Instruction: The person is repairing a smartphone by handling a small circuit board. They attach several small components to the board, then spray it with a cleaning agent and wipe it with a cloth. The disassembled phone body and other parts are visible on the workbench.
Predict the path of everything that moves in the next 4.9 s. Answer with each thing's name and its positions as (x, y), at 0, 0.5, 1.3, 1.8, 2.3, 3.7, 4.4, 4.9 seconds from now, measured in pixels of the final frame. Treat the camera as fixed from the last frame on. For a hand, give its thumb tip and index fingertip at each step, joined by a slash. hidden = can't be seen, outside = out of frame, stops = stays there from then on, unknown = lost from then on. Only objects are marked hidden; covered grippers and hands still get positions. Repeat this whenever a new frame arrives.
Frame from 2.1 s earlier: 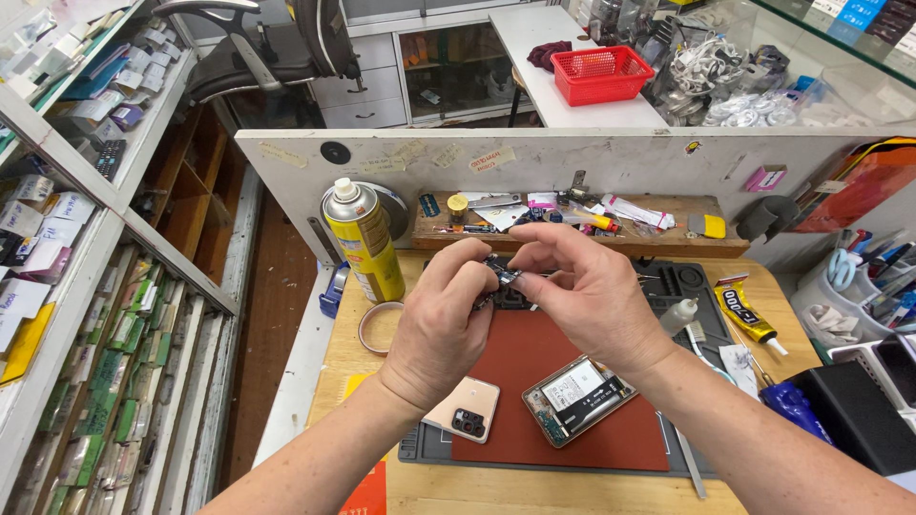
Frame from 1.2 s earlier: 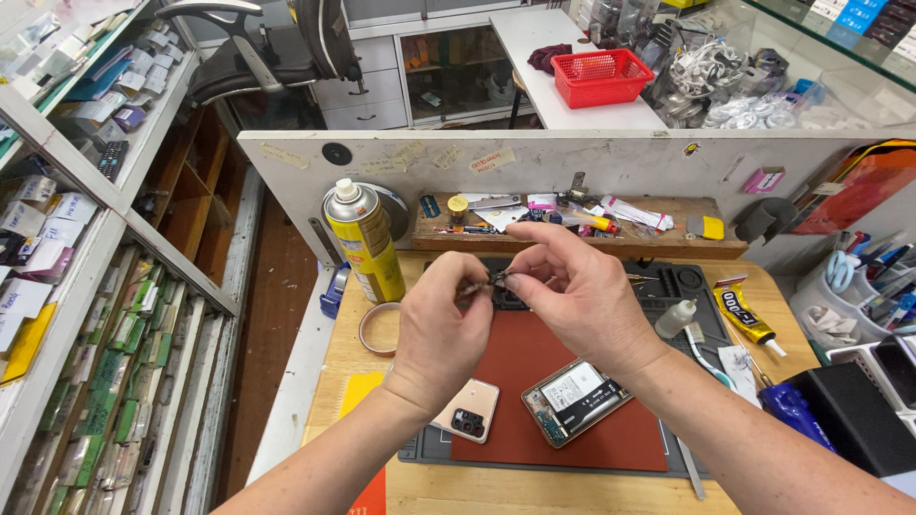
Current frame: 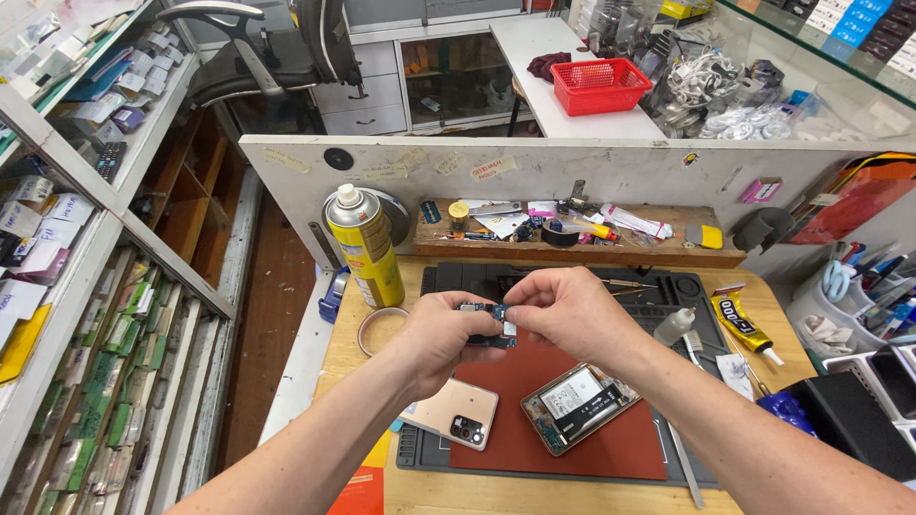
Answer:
small phone circuit board: (490, 323) (490, 327) (496, 341) (492, 336) (490, 332) (590, 333) (608, 338) (579, 329)
small white cleaning cloth: (734, 373) (734, 373) (734, 373) (734, 373) (734, 373) (734, 373) (751, 391) (641, 349)
left hand: (499, 323)/(498, 314) (497, 315)/(496, 315) (502, 331)/(505, 328) (495, 319)/(500, 321) (494, 314)/(497, 316) (566, 327)/(583, 342) (594, 342)/(596, 349) (562, 327)/(574, 330)
right hand: (509, 314)/(507, 312) (505, 316)/(506, 317) (512, 326)/(513, 331) (515, 314)/(508, 313) (515, 324)/(512, 322) (632, 332)/(619, 335) (773, 402)/(763, 385) (672, 340)/(669, 331)

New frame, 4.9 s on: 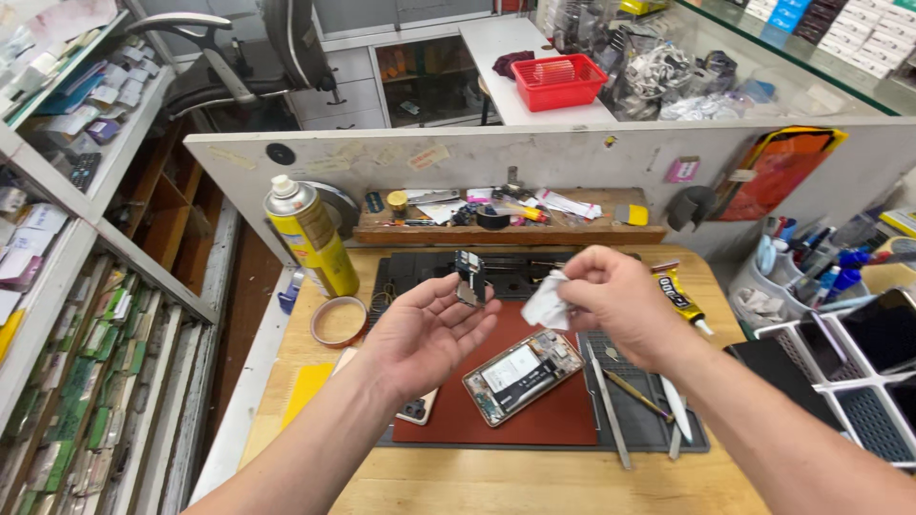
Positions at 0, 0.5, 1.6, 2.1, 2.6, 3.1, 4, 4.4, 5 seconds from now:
small phone circuit board: (469, 278) (240, 241) (215, 249) (304, 258) (354, 261) (348, 266) (349, 245) stops
small white cleaning cloth: (547, 303) (307, 212) (243, 168) (303, 230) (363, 241) (353, 253) (339, 263) (357, 236) (350, 235)
left hand: (450, 275)/(467, 281) (216, 244)/(246, 248) (186, 254)/(221, 256) (277, 255)/(299, 263) (328, 260)/(350, 270) (323, 263)/(346, 273) (329, 251)/(354, 257) (313, 249)/(335, 258) (323, 252)/(346, 260)
right hand: (564, 289)/(564, 282) (292, 214)/(296, 206) (229, 175)/(227, 164) (302, 244)/(298, 235) (370, 247)/(364, 235) (359, 263)/(344, 254) (345, 263)/(339, 256) (354, 241)/(351, 233) (352, 242)/(349, 235)

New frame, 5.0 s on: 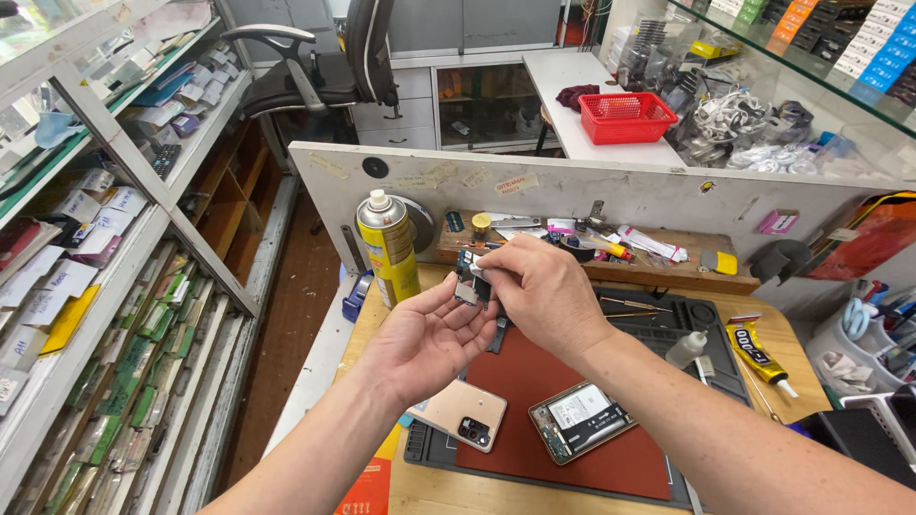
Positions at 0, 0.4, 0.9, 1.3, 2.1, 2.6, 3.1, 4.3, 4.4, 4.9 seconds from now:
small phone circuit board: (472, 278) (475, 283) (519, 290) (615, 315) (658, 382) (700, 409) (681, 407) (645, 400) stops
small white cleaning cloth: (477, 263) (480, 267) (543, 282) (645, 314) (701, 418) (743, 433) (701, 424) (675, 406) (667, 410) (686, 416)
left hand: (448, 277)/(467, 287) (453, 278)/(474, 290) (504, 286)/(510, 294) (603, 309)/(602, 317) (640, 395)/(652, 370) (679, 404)/(696, 390) (663, 401)/(679, 392) (641, 392)/(644, 392) (645, 393)/(649, 394) (638, 390)/(639, 381)
right hand: (488, 272)/(483, 265) (496, 276)/(489, 268) (550, 284)/(547, 274) (653, 316)/(651, 306) (709, 420)/(712, 412) (751, 441)/(755, 432) (719, 446)/(716, 430) (686, 420)/(691, 411) (677, 425)/(681, 416) (692, 428)/(695, 416)

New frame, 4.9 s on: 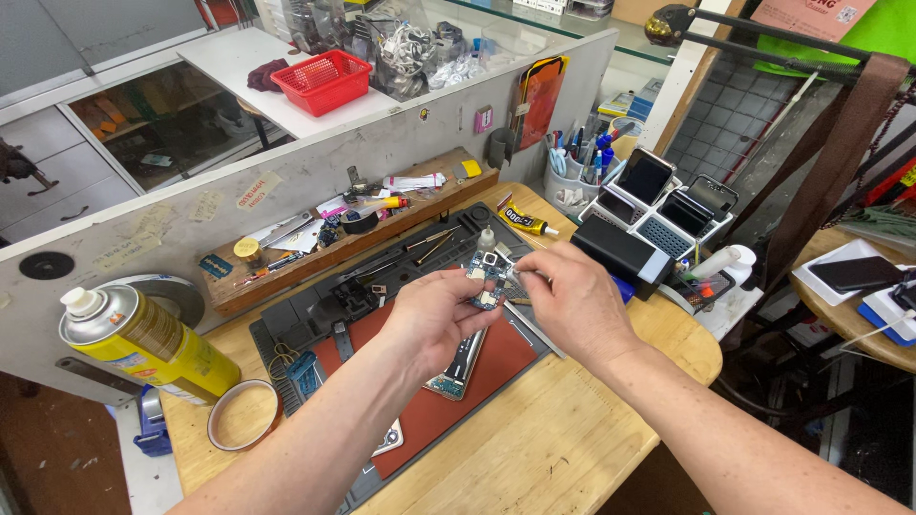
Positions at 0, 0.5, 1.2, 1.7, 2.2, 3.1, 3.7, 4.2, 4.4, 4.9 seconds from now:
small phone circuit board: (487, 278) (466, 278) (423, 270) (398, 277) (413, 292) (373, 302) (390, 307) (372, 298) stops
small white cleaning cloth: (515, 272) (480, 276) (446, 277) (423, 269) (425, 299) (514, 263) (514, 283) stops
left hand: (476, 279)/(473, 273) (456, 277)/(463, 277) (413, 274)/(411, 266) (383, 282)/(380, 276) (381, 303)/(387, 297) (378, 311)/(379, 303) (399, 312)/(399, 309) (378, 307)/(377, 301) (371, 304)/(368, 299) (368, 305)/(357, 313)
right hand: (523, 277)/(520, 268) (495, 278)/(491, 267) (447, 261)/(444, 267) (427, 256)/(427, 263) (427, 283)/(433, 282) (514, 252)/(512, 265) (513, 273)/(510, 283) stops

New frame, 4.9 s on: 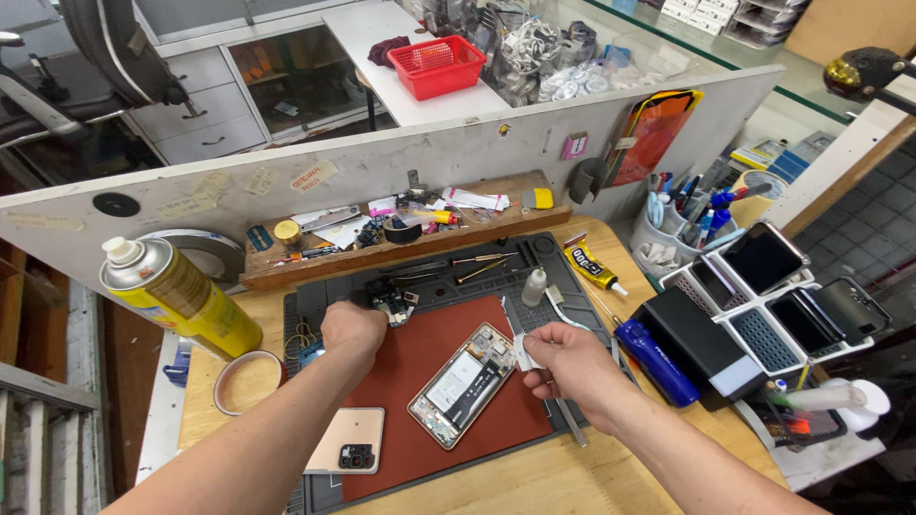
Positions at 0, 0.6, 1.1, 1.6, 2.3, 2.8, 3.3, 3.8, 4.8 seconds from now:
small white cleaning cloth: (524, 351) (520, 349) (488, 337) (461, 334) (438, 330) (452, 323) stops
left hand: (375, 320)/(364, 324) (380, 320)/(368, 322) (374, 325)/(374, 324) (369, 317)/(371, 319) (358, 336)/(357, 334) (352, 335)/(352, 338) (356, 325)/(360, 322) (372, 334)/(357, 309) (366, 325)/(366, 323)
right hand: (527, 341)/(522, 351) (522, 339)/(515, 348) (489, 325)/(485, 335) (460, 324)/(458, 335) (439, 319)/(437, 326) (452, 312)/(449, 321) stops

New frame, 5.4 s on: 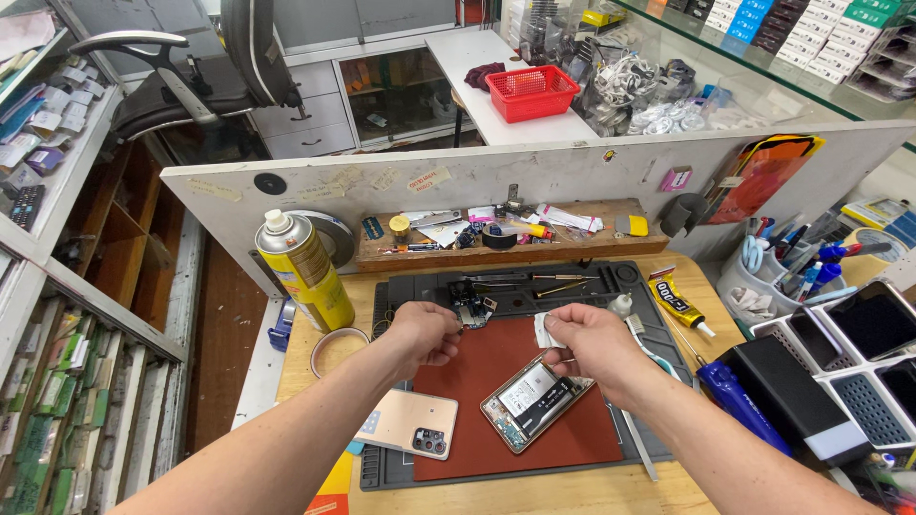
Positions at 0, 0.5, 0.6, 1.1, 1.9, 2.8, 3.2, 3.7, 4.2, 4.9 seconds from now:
left hand: (455, 323)/(454, 323) (458, 319)/(461, 321) (459, 318)/(462, 320) (451, 320)/(452, 318) (459, 337)/(457, 319) (464, 338)/(454, 303) (459, 341)/(448, 304) stops

